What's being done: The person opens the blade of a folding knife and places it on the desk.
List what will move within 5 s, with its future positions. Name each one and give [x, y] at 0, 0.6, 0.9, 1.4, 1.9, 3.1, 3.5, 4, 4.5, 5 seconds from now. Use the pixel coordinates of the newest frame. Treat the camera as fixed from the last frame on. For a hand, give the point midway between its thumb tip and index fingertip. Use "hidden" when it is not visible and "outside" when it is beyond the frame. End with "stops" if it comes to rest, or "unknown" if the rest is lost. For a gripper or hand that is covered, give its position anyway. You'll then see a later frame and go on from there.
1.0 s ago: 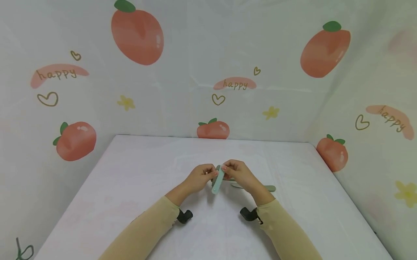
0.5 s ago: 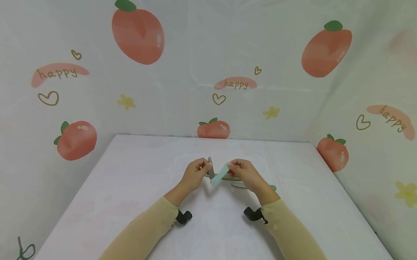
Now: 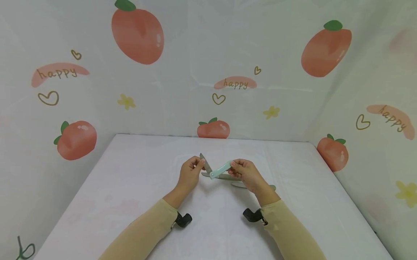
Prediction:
mint green folding knife: [216, 172] [220, 178] [220, 183] [219, 185] [219, 177] [213, 160] [210, 166] [208, 173] [206, 180] [203, 183]
left hand: [202, 164] [205, 172] [205, 177] [204, 180] [202, 173] [197, 161] [194, 165] [189, 173] [185, 180] [181, 185]
right hand: [228, 165] [228, 169] [228, 175] [226, 176] [229, 170] [229, 158] [227, 165] [226, 174] [223, 181] [221, 183]

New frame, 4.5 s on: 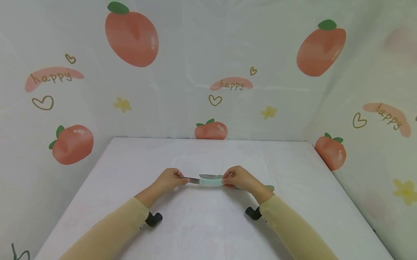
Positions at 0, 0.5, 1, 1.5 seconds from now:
left hand: [183, 182] [178, 188] stops

